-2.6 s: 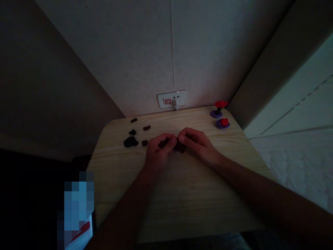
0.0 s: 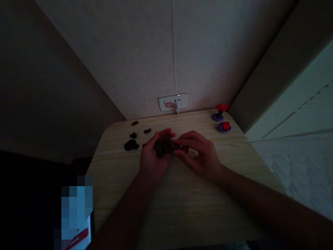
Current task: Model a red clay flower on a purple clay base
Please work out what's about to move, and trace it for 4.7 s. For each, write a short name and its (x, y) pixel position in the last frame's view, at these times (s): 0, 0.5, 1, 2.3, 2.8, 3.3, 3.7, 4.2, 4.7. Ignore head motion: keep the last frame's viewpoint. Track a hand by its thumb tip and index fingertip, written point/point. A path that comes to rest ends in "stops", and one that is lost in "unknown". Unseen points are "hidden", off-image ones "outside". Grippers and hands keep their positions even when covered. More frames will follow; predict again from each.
large dark brown clay lump: (162, 147) (164, 145) (167, 145) (162, 143) (159, 142) (167, 147) (179, 159) (182, 163) (186, 168)
flat dark brown clay piece: (175, 145) hidden hidden (178, 140) (184, 133) hidden hidden hidden hidden
left hand: (160, 131)/(168, 131) (178, 142)/(175, 127) (182, 147)/(175, 128) (176, 137)/(174, 137) (171, 134)/(172, 130) (187, 143)/(182, 139) (196, 156)/(183, 165) (204, 160)/(202, 172) (184, 151)/(192, 165)
right hand: (175, 153)/(172, 143) (175, 152)/(171, 152) (175, 149)/(178, 141) (179, 141)/(180, 142) (183, 137)/(185, 134) (180, 156)/(174, 157) (200, 133)/(194, 132) (196, 130)/(191, 132) (193, 129)/(187, 133)

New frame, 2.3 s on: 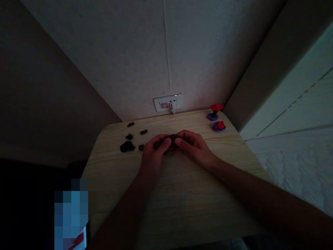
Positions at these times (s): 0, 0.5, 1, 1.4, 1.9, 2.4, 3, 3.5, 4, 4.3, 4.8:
large dark brown clay lump: (158, 144) (155, 144) (163, 148) (175, 160) (178, 164) (182, 168) (181, 153) (186, 159) (191, 160) (194, 174) (191, 174)
flat dark brown clay piece: (173, 141) (179, 134) hidden hidden hidden hidden hidden hidden hidden hidden hidden
left hand: (172, 138)/(170, 137) (166, 135)/(168, 131) (182, 144)/(177, 140) (192, 156)/(178, 165) (200, 160)/(199, 172) (180, 152)/(188, 166) (197, 156)/(195, 151) (202, 163)/(199, 159) (208, 172)/(202, 158) (212, 195)/(210, 176) (206, 200)/(211, 175)
right hand: (174, 142)/(175, 142) (179, 138)/(181, 135) (175, 157)/(170, 158) (196, 133)/(190, 132) (191, 130)/(186, 132) (189, 129)/(183, 133) (188, 129)/(183, 133) (187, 129)/(183, 133) (180, 132)/(180, 135) (171, 138)/(172, 132) (153, 149)/(153, 144)

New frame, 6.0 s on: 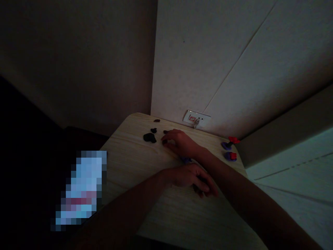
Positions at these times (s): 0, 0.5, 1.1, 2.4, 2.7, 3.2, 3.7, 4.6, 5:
large dark brown clay lump: (200, 185) (186, 162) (181, 149) (183, 152) (185, 152) (184, 151) (187, 160) (185, 157) (188, 158)
small rounded brown clay piece: (164, 142) (199, 145) (197, 149) (197, 153) (199, 151) (199, 152) (198, 155) (196, 152) (199, 149)
left hand: (212, 195)/(216, 194) (201, 150)/(197, 154) (197, 152)/(195, 146) (196, 153)/(194, 151) (197, 151)/(195, 149) (198, 154)/(195, 151) (199, 153)/(196, 154) (195, 151)/(192, 145) (199, 148)/(194, 149)
right hand: (166, 143)/(161, 142) (200, 146)/(198, 144) (199, 154)/(198, 148) (202, 154)/(196, 156) (203, 152)/(197, 153) (200, 156)/(197, 156) (202, 156)/(197, 157) (200, 152)/(194, 154) (200, 154)/(200, 151)

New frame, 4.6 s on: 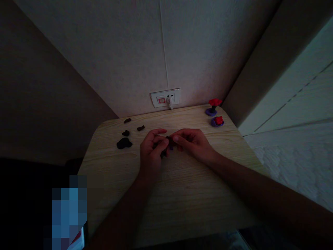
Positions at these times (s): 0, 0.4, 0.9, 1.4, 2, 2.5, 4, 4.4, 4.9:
large dark brown clay lump: (161, 149) (163, 150) (162, 147) (160, 146) (166, 148) (167, 155) (164, 152) (163, 152) (160, 152)
small rounded brown clay piece: (170, 140) (172, 134) (176, 138) (177, 139) (175, 141) (174, 139) (172, 137) (179, 133) (164, 147)
left hand: (169, 139)/(165, 132) (170, 134)/(169, 136) (174, 137)/(176, 144) (176, 140)/(176, 137) (175, 143)/(175, 145) (172, 136)/(174, 140) (174, 140)/(172, 138) (167, 134)/(169, 132) (154, 129)/(167, 140)
right hand: (171, 139)/(171, 142) (173, 140)/(175, 135) (175, 147)/(169, 138) (176, 148)/(181, 142) (174, 147)/(177, 143) (177, 141)/(177, 137) (172, 145)/(171, 136) (180, 138)/(179, 138) (170, 156)/(161, 150)

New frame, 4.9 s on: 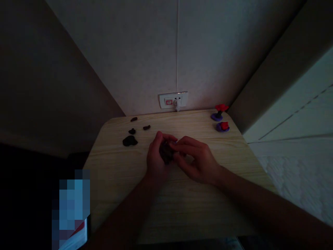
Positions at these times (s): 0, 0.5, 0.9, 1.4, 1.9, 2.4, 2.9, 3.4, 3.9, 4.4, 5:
large dark brown clay lump: (166, 152) (156, 148) (149, 146) (141, 143) (144, 143) (160, 140) (163, 144) (163, 145) (161, 143) (163, 143) (160, 141)
small oblong brown clay piece: (147, 128) (147, 128) (147, 128) (147, 128) (151, 122) (173, 132) (172, 136) (175, 137) stops
left hand: (162, 129)/(173, 141) (167, 137)/(167, 150) (168, 136)/(168, 150) (134, 130)/(141, 140) (139, 130)/(144, 141) (171, 134)/(169, 127) (173, 137)/(176, 134) (175, 139)/(177, 135) (175, 137)/(174, 135) (173, 138)/(173, 140) (173, 136)/(172, 137)
right hand: (176, 156)/(168, 150) (174, 166)/(162, 164) (173, 165)/(161, 164) (163, 128)/(161, 126) (151, 123)/(152, 126) (173, 131)/(174, 130) (174, 138)/(177, 137) (176, 137)/(178, 139) (173, 140)/(176, 137) (173, 141)/(175, 141) (172, 144)/(175, 139)

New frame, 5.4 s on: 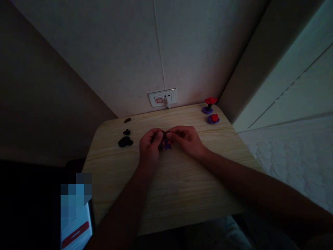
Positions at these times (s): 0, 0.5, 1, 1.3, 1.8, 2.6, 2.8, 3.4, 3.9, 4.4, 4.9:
large dark brown clay lump: (157, 142) (153, 138) (153, 140) (156, 143) (155, 141) (154, 140) (156, 140) (164, 148) (157, 141) stops
left hand: (164, 131)/(164, 134) (168, 133)/(163, 134) (165, 133)/(166, 137) (164, 136)/(165, 138) (165, 133)/(165, 141) (169, 134)/(165, 133) (166, 134)/(166, 134) (169, 135)/(170, 139) (167, 135)/(167, 135) (167, 138)/(165, 131) (167, 138)/(165, 130)
right hand: (166, 135)/(166, 137) (166, 137)/(168, 133) (168, 133)/(169, 135) (167, 134)/(168, 141) (167, 133)/(169, 140) (167, 134)/(168, 141) (167, 134)/(168, 141) (168, 133)/(174, 139) (169, 138)/(170, 137) (166, 142)/(167, 141) (166, 137)/(171, 140)

